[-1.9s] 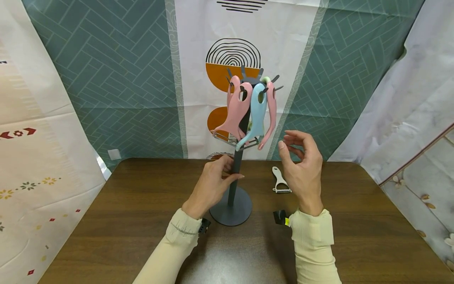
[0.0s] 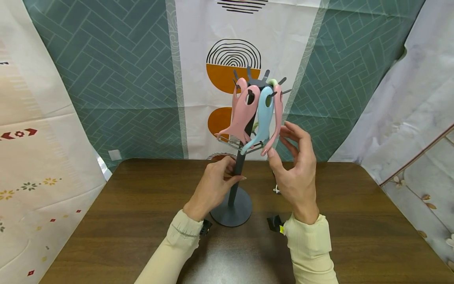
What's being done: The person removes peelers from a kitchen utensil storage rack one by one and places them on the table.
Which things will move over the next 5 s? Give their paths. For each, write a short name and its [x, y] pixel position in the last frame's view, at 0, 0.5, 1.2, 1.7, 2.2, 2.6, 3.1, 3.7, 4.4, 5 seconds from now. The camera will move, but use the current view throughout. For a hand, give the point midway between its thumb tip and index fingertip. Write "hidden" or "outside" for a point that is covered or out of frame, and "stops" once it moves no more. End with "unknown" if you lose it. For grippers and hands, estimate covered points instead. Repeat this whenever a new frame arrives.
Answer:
pink peeler: [278, 119] [278, 120] [278, 121] [281, 119] [287, 117] [289, 116] [290, 115] [292, 115] [294, 115] [297, 115]
right hand: [276, 136] [271, 138] [267, 138] [269, 137] [272, 136] [274, 136] [275, 136] [278, 136] [280, 135] [284, 135]

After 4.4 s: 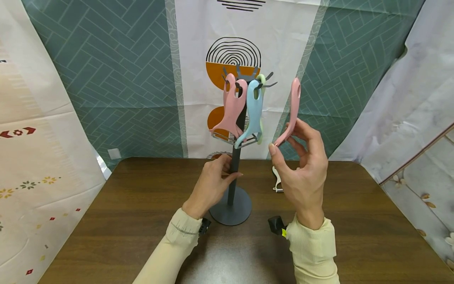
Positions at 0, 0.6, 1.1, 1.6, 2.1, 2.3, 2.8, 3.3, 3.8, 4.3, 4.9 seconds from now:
pink peeler: [294, 114] [297, 114] [298, 115] [297, 117] [296, 117] [296, 117] [297, 118] [300, 119] [302, 119] [304, 120] [307, 120]
right hand: [280, 134] [283, 134] [285, 133] [285, 133] [285, 134] [285, 134] [286, 134] [290, 134] [292, 134] [294, 134] [296, 133]

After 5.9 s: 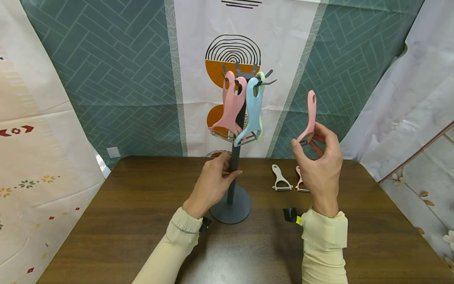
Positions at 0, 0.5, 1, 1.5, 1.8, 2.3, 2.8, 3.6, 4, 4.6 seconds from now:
pink peeler: [311, 120] [313, 121] [314, 122] [313, 123] [313, 124] [313, 125] [313, 125] [313, 127] [311, 128] [310, 131]

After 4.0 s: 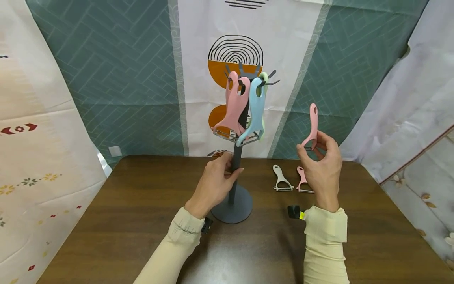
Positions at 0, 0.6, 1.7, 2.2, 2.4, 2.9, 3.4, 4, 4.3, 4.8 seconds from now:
pink peeler: [314, 129] [313, 132] [319, 136] [319, 137] [319, 137] [320, 139] [322, 141] [325, 144] [327, 146] [328, 147]
right hand: [305, 138] [306, 140] [312, 143] [312, 144] [312, 145] [315, 147] [317, 148] [319, 150] [322, 152] [323, 154]

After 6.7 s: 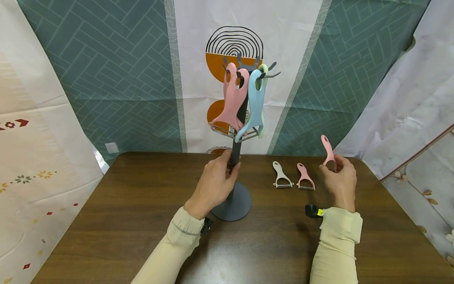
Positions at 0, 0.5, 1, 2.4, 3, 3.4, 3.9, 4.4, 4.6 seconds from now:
pink peeler: [329, 153] [329, 155] [328, 157] [327, 164] [326, 167] [326, 169] [325, 170] stops
right hand: [329, 159] [328, 163] [329, 165] [328, 173] [328, 175] [327, 177] [326, 178] stops

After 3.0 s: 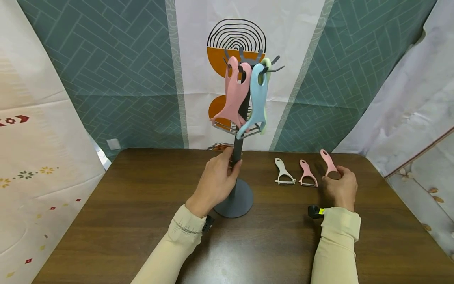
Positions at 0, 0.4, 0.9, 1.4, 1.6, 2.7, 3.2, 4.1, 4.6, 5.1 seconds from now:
pink peeler: [330, 164] [329, 166] [328, 168] [327, 168] [326, 169] [325, 172] [324, 172] [328, 176] stops
right hand: [331, 172] [330, 174] [329, 176] [328, 176] [327, 177] [325, 179] [326, 178] [328, 158] [309, 149] [298, 139]

